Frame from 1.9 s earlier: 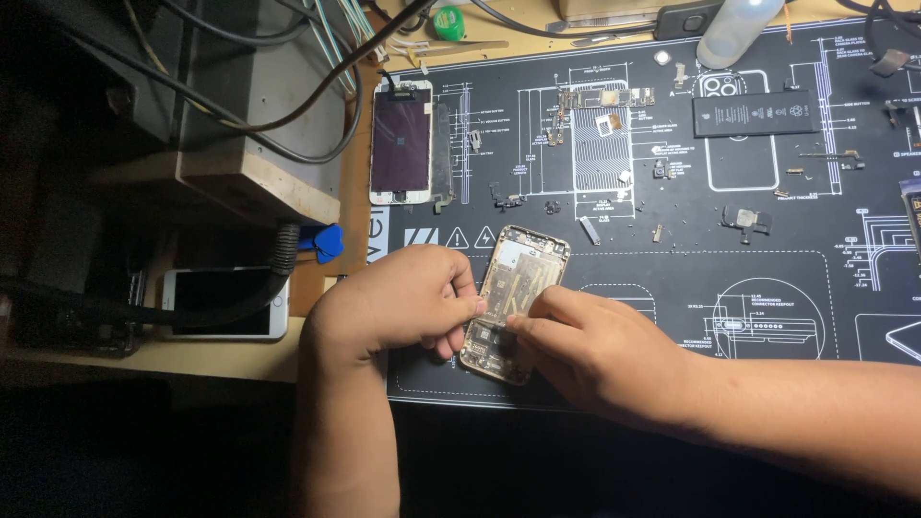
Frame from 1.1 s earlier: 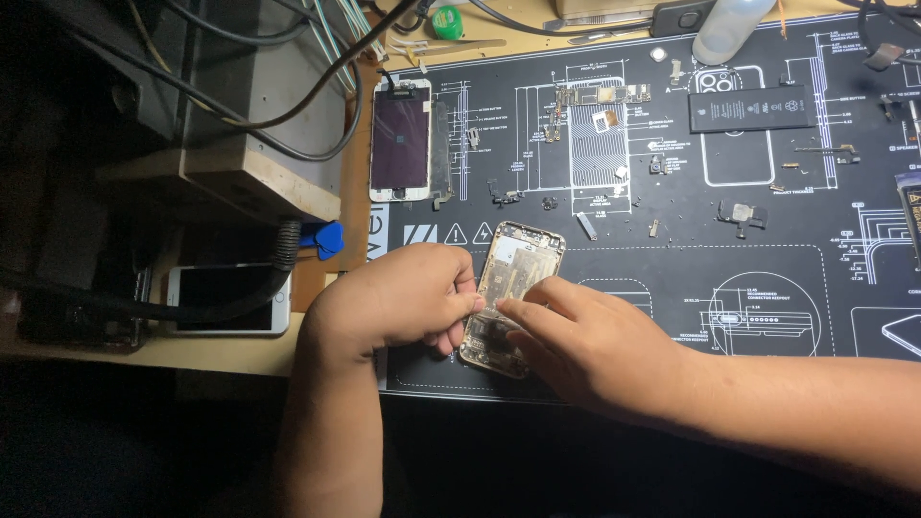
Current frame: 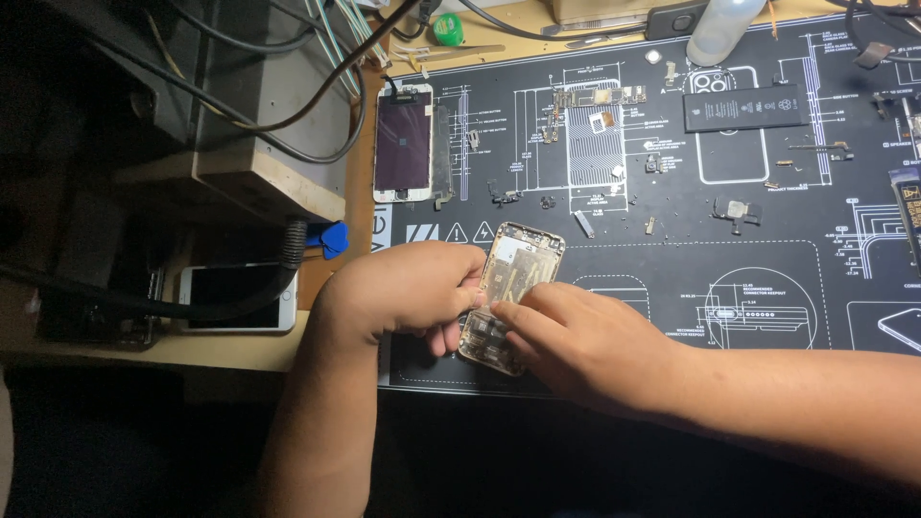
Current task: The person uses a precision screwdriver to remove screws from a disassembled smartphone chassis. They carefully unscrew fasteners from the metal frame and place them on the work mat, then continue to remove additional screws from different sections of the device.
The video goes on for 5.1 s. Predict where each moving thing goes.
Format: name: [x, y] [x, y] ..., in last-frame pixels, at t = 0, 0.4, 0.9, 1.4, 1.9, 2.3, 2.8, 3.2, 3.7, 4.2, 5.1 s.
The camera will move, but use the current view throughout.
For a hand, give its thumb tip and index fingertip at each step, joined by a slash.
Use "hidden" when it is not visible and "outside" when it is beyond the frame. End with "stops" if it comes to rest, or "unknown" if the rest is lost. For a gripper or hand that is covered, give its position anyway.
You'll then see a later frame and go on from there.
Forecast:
gold smartphone chassis: [511, 298] [511, 297] [510, 300] [504, 302] [482, 297] stops
thin silver precision screwdriver: [492, 314] [493, 317] [499, 317] [494, 321] [475, 325] stops
left hand: [488, 294]/[472, 313] [485, 301]/[472, 318] [481, 295]/[470, 314] [453, 311]/[454, 327] [455, 331]/[451, 327] [446, 323]/[443, 322] [451, 320]/[440, 328] [451, 323]/[442, 329] [450, 319]/[444, 331] [446, 316]/[442, 333] [452, 317]/[433, 333]
right hand: [516, 336]/[501, 314] [533, 342]/[510, 321] [527, 342]/[517, 321] [527, 344]/[515, 325] [512, 340]/[490, 322] [512, 338]/[507, 335] [511, 339]/[494, 331] [507, 336]/[492, 329] [506, 350]/[496, 334] [509, 341]/[503, 335] [504, 347]/[506, 329]

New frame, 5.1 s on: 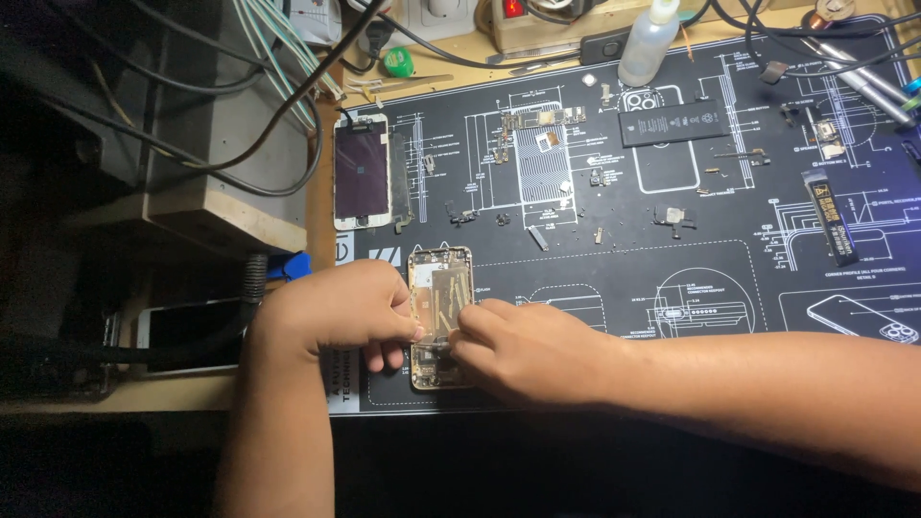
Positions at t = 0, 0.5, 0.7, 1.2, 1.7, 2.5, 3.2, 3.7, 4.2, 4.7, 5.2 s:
thin silver precision screwdriver: [443, 342] [440, 344] [437, 345] [434, 346] [440, 346] [441, 361] [437, 361] [439, 360] [435, 360] [429, 366] [427, 364]
right hand: [470, 363]/[472, 346] [467, 364]/[466, 348] [469, 361]/[465, 349] [468, 358]/[457, 351] [471, 358]/[460, 354] [478, 367]/[465, 367] [469, 368]/[459, 365] [465, 369]/[462, 366] [463, 370]/[458, 367] [470, 378]/[443, 362] [470, 380]/[445, 365]

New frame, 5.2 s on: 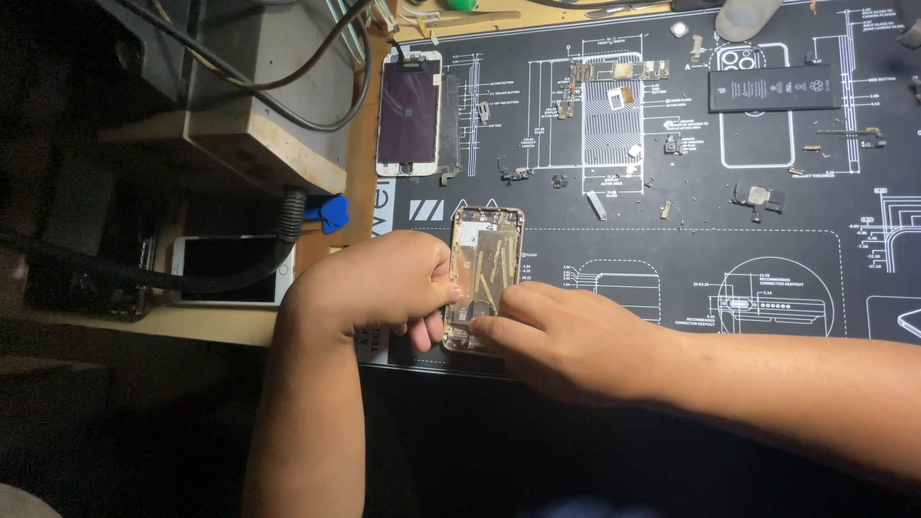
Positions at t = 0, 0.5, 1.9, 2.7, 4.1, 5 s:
thin silver precision screwdriver: [463, 324] [461, 324] [466, 325] [765, 145] [803, 131] [751, 125]
left hand: [445, 291]/[438, 319] [442, 290]/[436, 319] [450, 290]/[439, 315] [460, 297]/[436, 307] [448, 259]/[447, 270] [464, 259]/[465, 258]
right hand: [506, 346]/[482, 327] [513, 338]/[477, 320] [501, 351]/[484, 330] [721, 147]/[707, 133] [806, 137]/[781, 136] [762, 128]/[737, 124]

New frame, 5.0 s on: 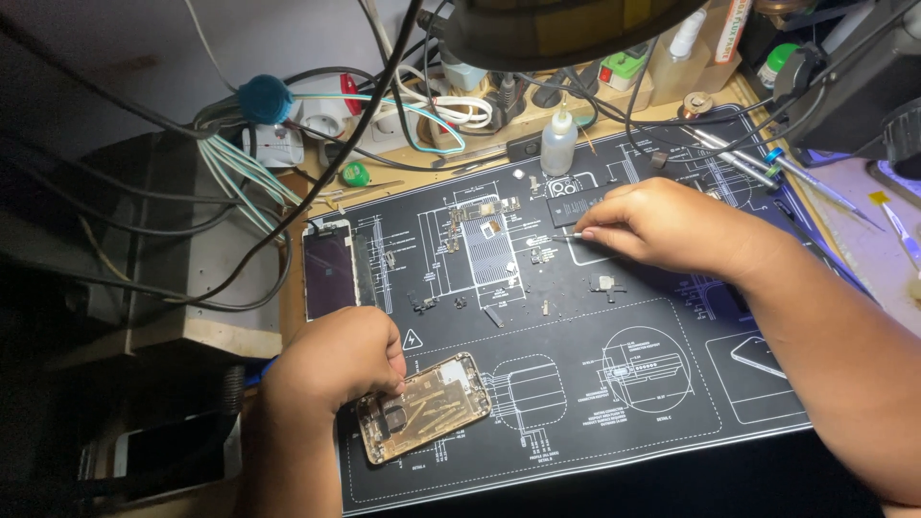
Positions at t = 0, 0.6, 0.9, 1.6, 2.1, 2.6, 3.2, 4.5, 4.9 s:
gold smartphone chassis: [423, 407] [424, 405] [428, 407] [430, 409] [427, 407] [429, 407] [428, 408] [427, 412] [400, 415]
thin silver precision screwdriver: [583, 235] [581, 226] [554, 264] [474, 347] [473, 349] [476, 349] [474, 351] [476, 343] [475, 340]
left hand: [391, 390]/[390, 390] [399, 385]/[396, 385] [405, 383]/[405, 387] [430, 363]/[426, 354] [431, 358]/[432, 350] [435, 353]/[431, 353] [432, 358]/[429, 357] [414, 390]/[404, 387] [372, 396]/[363, 407]
right hand: [588, 238]/[576, 234] [587, 230]/[581, 228] [565, 261]/[554, 261] [489, 335]/[497, 351] [488, 340]/[494, 349] [490, 338]/[498, 350] [492, 344]/[492, 352] [489, 330]/[486, 342] [490, 325]/[478, 335]

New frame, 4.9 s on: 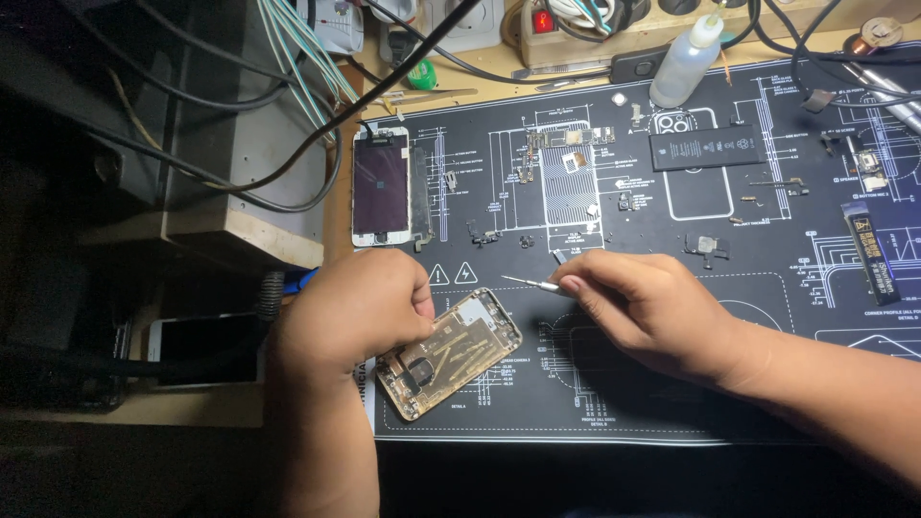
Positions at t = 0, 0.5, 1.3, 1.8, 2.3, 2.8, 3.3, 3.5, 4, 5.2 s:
gold smartphone chassis: [449, 354] [456, 332] [459, 335] stops
thin silver precision screwdriver: [548, 286] [529, 306] [466, 336] [456, 343] [462, 338] [456, 355] [451, 350] stops
left hand: [420, 328]/[411, 340] [416, 316]/[419, 327] [413, 349]/[416, 346] [411, 346]/[417, 340] [412, 337]/[417, 340] [409, 341]/[412, 343] [419, 343]/[417, 349] [417, 343]/[417, 351] [418, 343]/[416, 349] [411, 334]/[417, 343]
right hand: [570, 272]/[552, 281] [544, 301]/[529, 304] [502, 350]/[486, 337] [497, 369]/[468, 334] [502, 358]/[475, 335] [492, 373]/[469, 349] [490, 374]/[463, 344] [491, 376]/[464, 347] [487, 375]/[464, 347] [468, 386]/[476, 369]

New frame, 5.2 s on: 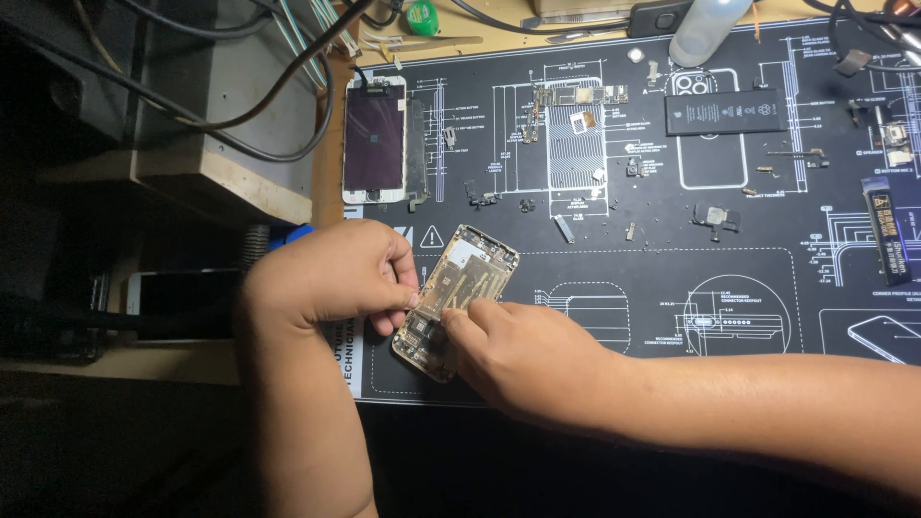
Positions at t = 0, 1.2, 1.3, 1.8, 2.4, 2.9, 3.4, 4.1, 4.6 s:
right hand: [459, 353]/[468, 336] [461, 353]/[454, 340] [472, 358]/[452, 339] [451, 348]/[469, 348] [472, 347]/[471, 350] [480, 349]/[464, 342] [483, 349]/[478, 356] [478, 352]/[462, 343] [478, 351]/[474, 356]

